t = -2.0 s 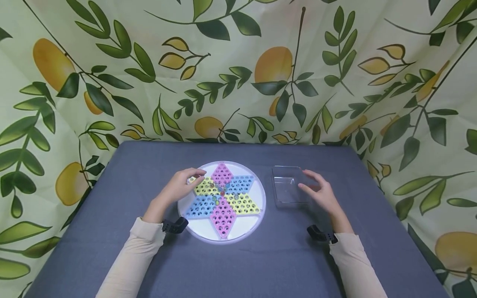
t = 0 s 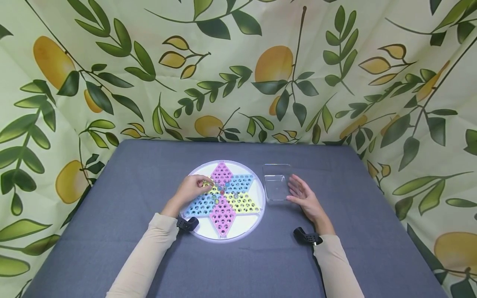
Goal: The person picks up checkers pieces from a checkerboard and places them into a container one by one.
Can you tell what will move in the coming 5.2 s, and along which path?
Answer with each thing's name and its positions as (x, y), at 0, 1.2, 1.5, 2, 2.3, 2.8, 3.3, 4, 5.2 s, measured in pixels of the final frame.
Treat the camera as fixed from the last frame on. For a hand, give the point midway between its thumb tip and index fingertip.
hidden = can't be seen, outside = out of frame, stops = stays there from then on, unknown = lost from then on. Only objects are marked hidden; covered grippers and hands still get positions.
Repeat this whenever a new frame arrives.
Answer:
glass marble: (212, 184) (235, 183) (248, 185) (265, 189) (270, 190) (271, 191) hidden hidden hidden
left hand: (213, 186) (237, 184) (250, 188) (268, 192) (273, 192) (275, 192) (274, 192) (267, 190) (229, 183)

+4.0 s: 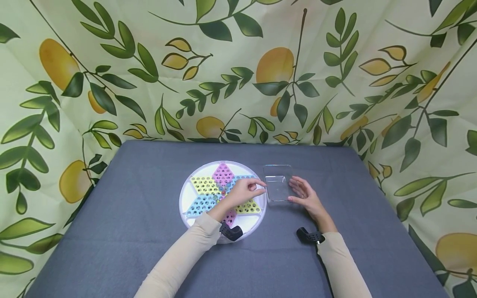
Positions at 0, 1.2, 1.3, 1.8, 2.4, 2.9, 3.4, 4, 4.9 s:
glass marble: (218, 187) (218, 187) (218, 187) (218, 187) (218, 186) (218, 186) (218, 184) (223, 180) (238, 180)
left hand: (268, 190) (230, 183) (228, 184) (221, 185) (220, 185) (220, 186) (220, 185) (223, 182) (240, 183)

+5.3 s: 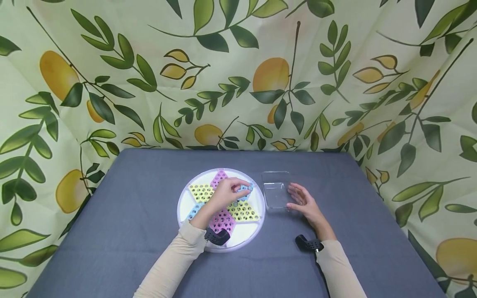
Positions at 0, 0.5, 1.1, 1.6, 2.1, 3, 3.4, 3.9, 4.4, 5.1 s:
glass marble: (250, 188) (262, 191) (270, 195) (270, 195) hidden hidden hidden hidden hidden hidden
left hand: (252, 191) (265, 193) (273, 197) (272, 199) (272, 199) (255, 193) (242, 195) (239, 203) stops

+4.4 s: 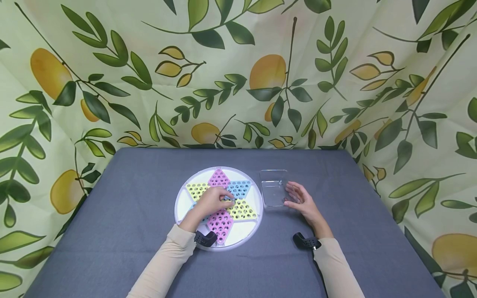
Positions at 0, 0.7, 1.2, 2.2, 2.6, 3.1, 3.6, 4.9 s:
glass marble: (233, 200) (234, 199) (239, 194) (260, 191) (267, 194) (270, 198) hidden hidden
left hand: (236, 203) (237, 202) (241, 197) (263, 193) (271, 197) (274, 201) (272, 201) (252, 197)

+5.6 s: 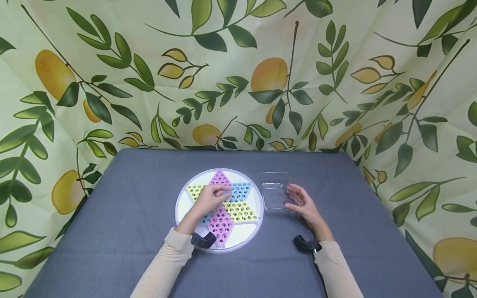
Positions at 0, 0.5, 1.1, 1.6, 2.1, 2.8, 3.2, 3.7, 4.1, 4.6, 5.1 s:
glass marble: (225, 193) (225, 193) (226, 192) (226, 192) (227, 190) (235, 188) (242, 188) (254, 193) (262, 196) (269, 198) (269, 199)
left hand: (233, 194) (226, 193) (227, 192) (227, 193) (229, 191) (237, 189) (245, 191) (256, 195) (265, 199) (272, 201) (272, 202)

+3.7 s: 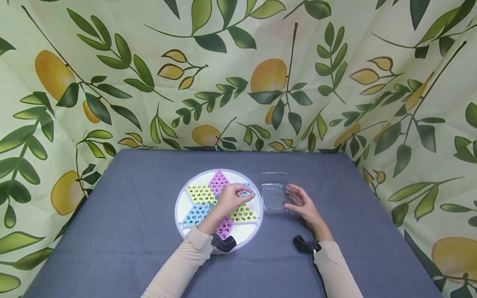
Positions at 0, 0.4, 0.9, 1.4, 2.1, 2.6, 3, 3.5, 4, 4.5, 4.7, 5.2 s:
glass marble: (253, 193) (262, 197) (269, 198) (269, 199) hidden hidden hidden hidden hidden hidden hidden hidden
left hand: (255, 196) (264, 199) (271, 201) (272, 202) (270, 202) (263, 200) (254, 200) (240, 199) (226, 198) (220, 197) stops

